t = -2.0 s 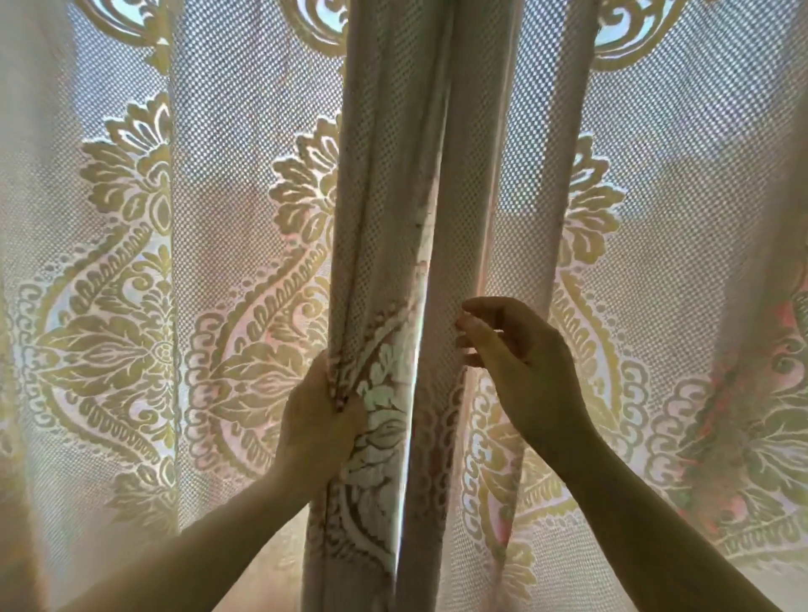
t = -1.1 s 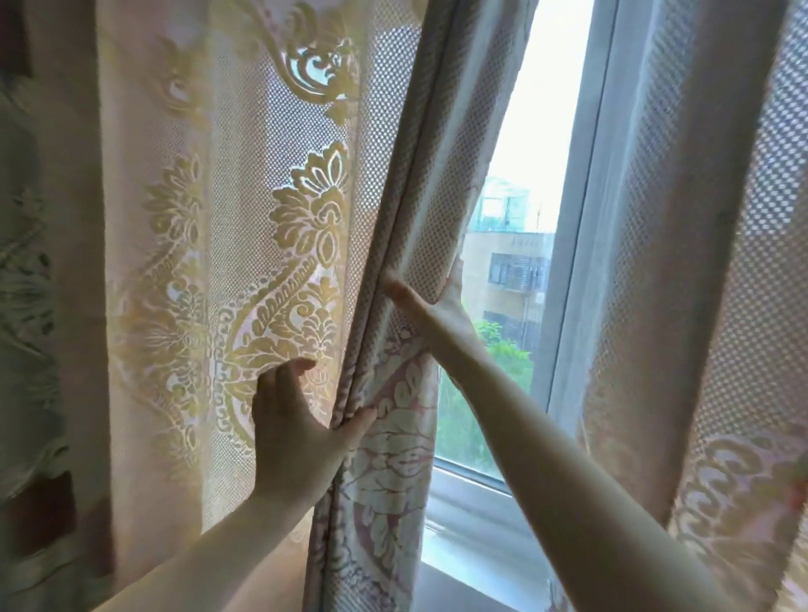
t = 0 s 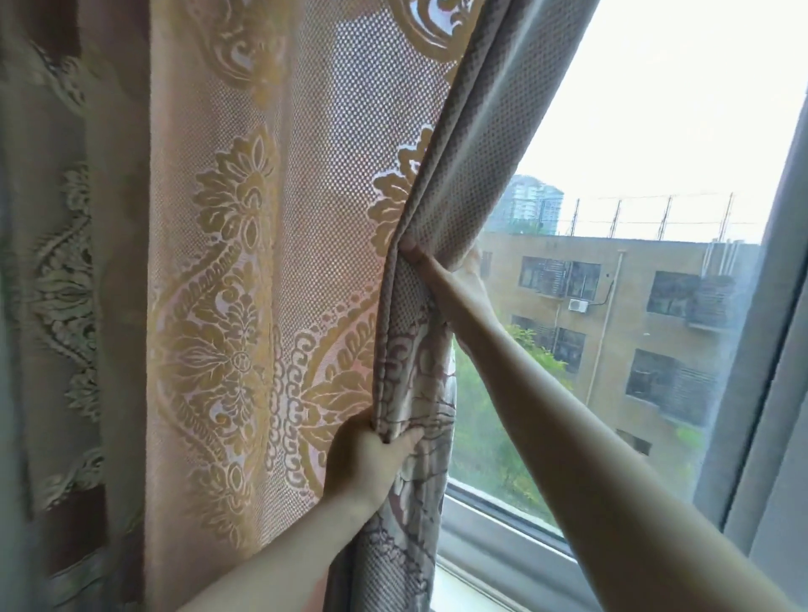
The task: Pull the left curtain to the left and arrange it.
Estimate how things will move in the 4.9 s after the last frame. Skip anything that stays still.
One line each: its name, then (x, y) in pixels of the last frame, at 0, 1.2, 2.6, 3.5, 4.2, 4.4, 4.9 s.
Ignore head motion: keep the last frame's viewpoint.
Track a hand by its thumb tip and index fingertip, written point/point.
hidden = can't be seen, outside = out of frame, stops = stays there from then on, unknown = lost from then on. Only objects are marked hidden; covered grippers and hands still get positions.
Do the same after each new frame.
pink and beige patterned curtain: (278, 315) (167, 267) (89, 234) (59, 226) (73, 221) (72, 223) (60, 225)
left hand: (419, 429)/(407, 429) (225, 345)/(203, 363) (99, 294)/(31, 256) (59, 293)/(5, 246) (73, 278)/(54, 248) (71, 277)/(57, 251) (39, 276)/(48, 276)
right hand: (394, 248)/(449, 229) (185, 194)/(263, 182) (73, 182)/(143, 172) (54, 182)/(111, 180) (85, 189)/(106, 191) (80, 188)/(100, 190) (54, 189)/(71, 192)

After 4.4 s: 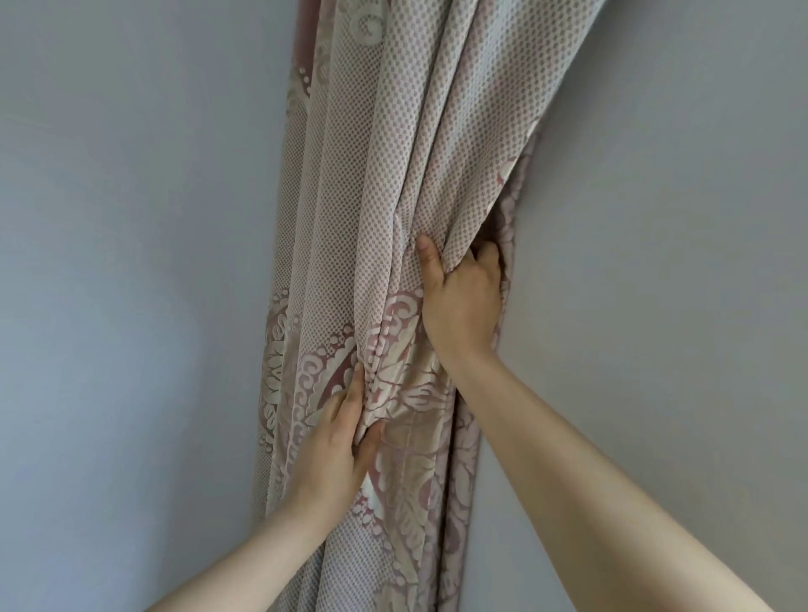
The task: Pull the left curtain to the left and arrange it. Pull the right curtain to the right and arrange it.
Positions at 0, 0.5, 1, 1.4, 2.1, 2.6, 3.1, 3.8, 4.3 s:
pink and beige patterned curtain: (385, 303) (358, 303) (348, 306) (373, 318) (385, 349) (344, 350) (282, 327) (282, 327) hidden
left hand: (379, 422)/(363, 365) (326, 402)/(334, 394) (315, 410)/(328, 401) (335, 434)/(350, 405) (415, 498)/(403, 476) (393, 479)/(329, 379) (369, 510)/(326, 348) unknown
right hand: (427, 235)/(443, 239) (370, 240)/(386, 245) (360, 272)/(375, 281) (387, 291)/(403, 295) (445, 333)/(482, 320) (447, 314)/(579, 262) (473, 360)/(655, 292) unknown

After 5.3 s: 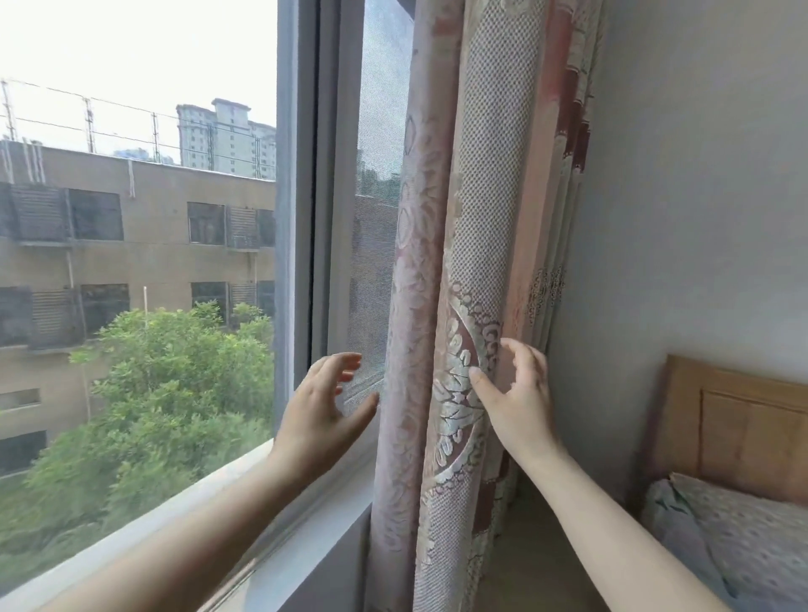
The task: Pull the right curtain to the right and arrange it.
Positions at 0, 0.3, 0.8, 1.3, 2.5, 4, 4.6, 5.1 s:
pink and beige patterned curtain: (467, 303) (467, 303) (462, 297) (495, 297) (504, 295) (497, 266) (504, 258) (505, 254)
left hand: (375, 394)/(363, 359) (405, 388)/(376, 342) (465, 326)/(421, 284) (517, 282)/(493, 271) (495, 266)/(494, 256) (517, 255)/(497, 234) (509, 270)/(499, 262) (504, 281)/(499, 269)
right hand: (471, 371)/(499, 341) (457, 333)/(506, 304) (492, 325)/(519, 341) (512, 338)/(520, 336) (488, 332)/(493, 322) (507, 313)/(509, 302) (536, 258)/(538, 252) (483, 211)/(533, 177)

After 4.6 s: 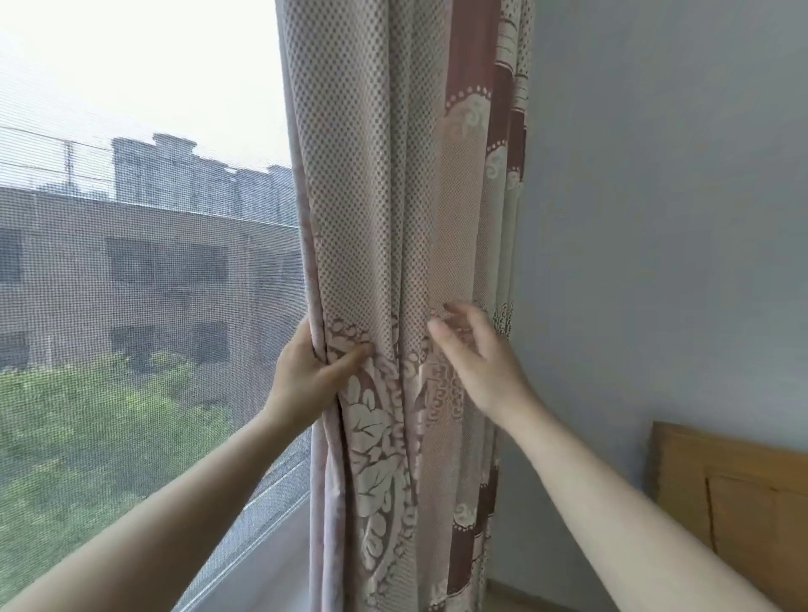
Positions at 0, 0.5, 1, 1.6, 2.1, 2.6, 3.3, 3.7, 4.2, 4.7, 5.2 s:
pink and beige patterned curtain: (404, 303) (396, 296) (402, 271) (443, 270) (470, 270) (455, 272) (455, 265) (459, 262) (465, 265) (470, 259) (473, 261)
left hand: (370, 347)/(349, 325) (354, 378)/(338, 349) (340, 355)/(324, 295) (409, 325)/(411, 279) (458, 318)/(465, 285) (437, 337)/(430, 298) (456, 338)/(417, 291) (464, 317)/(434, 282) (476, 309)/(447, 281) (491, 301)/(466, 278) (499, 302)/(478, 282)
right hand: (424, 320)/(437, 300) (259, 193)/(388, 98) (328, 195)/(322, 122) (419, 205)/(419, 154) (469, 223)/(472, 190) (430, 239)/(465, 183) (433, 233)/(447, 192) (448, 230)/(457, 198) (460, 236)/(472, 209) (478, 240)/(488, 215) (490, 244)/(499, 222)

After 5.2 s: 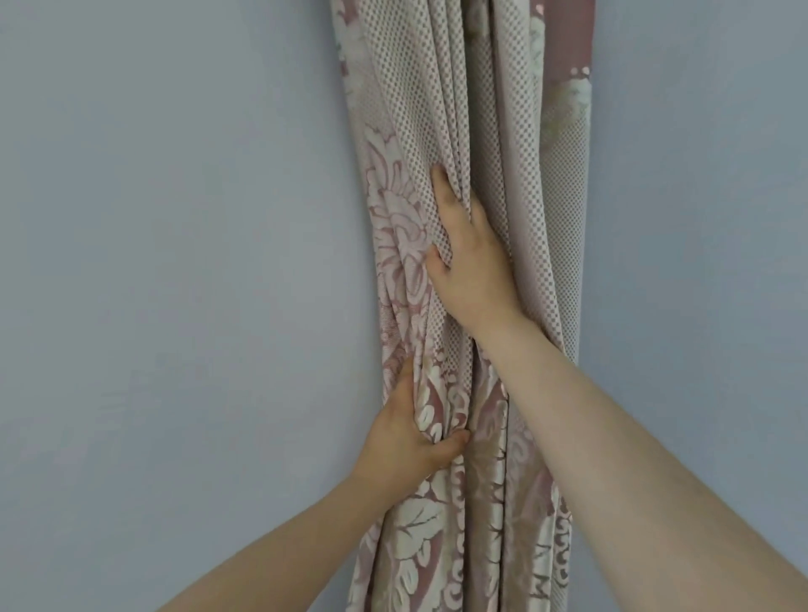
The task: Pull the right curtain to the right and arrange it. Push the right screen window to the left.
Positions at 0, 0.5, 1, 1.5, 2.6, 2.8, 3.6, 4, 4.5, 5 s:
pink and beige patterned curtain: (477, 303) (501, 307) (493, 322) (483, 330) (387, 377) (385, 428) (385, 428) (385, 428) hidden hidden
left hand: (474, 431)/(424, 359) (513, 414)/(464, 346) (484, 428)/(439, 363) (435, 468)/(390, 382) (96, 603)/(119, 430) outside unknown
right hand: (429, 244)/(440, 163) (481, 254)/(496, 188) (458, 271)/(472, 211) (406, 277)/(428, 208) (84, 395)/(217, 233) outside/(156, 298) unknown

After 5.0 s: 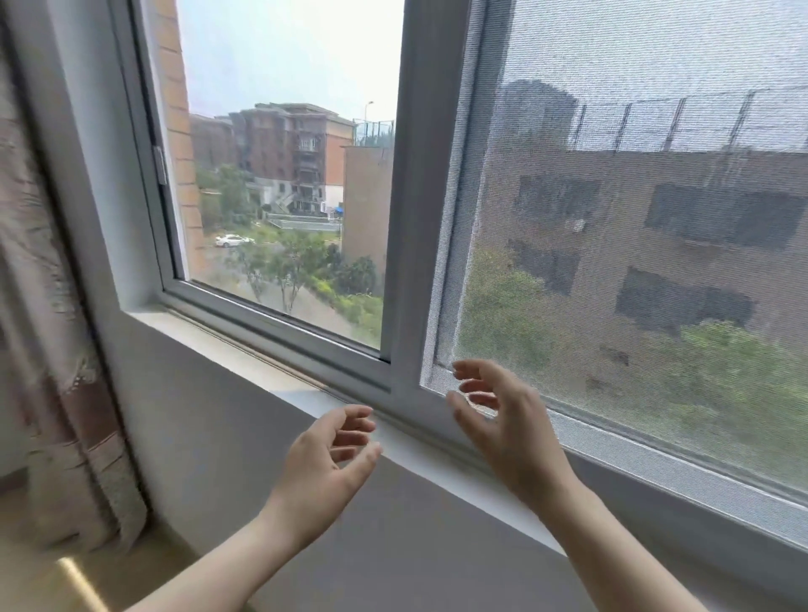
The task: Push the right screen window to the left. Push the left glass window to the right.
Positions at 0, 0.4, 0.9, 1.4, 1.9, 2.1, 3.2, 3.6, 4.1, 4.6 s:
gray-framed mesh screen window: (631, 252) (631, 252) (631, 252) (631, 252) (547, 241) (542, 240) (537, 230) (517, 221) hidden hidden
left hand: (374, 447)/(376, 417) (339, 369)/(340, 350) (347, 327)/(347, 313) (402, 312)/(390, 307) (434, 309)/(401, 289) (435, 305)/(400, 289) (427, 307)/(409, 294) (376, 315)/(361, 298) (162, 320)/(157, 307) (90, 293)/(88, 283)
right hand: (448, 397)/(449, 371) (389, 327)/(389, 313) (378, 253)/(384, 260) (402, 240)/(409, 240) (402, 240)/(413, 240) (397, 242)/(409, 239) (394, 247)/(408, 241) (368, 248)/(371, 250) (210, 264)/(223, 264) (156, 255)/(168, 256)

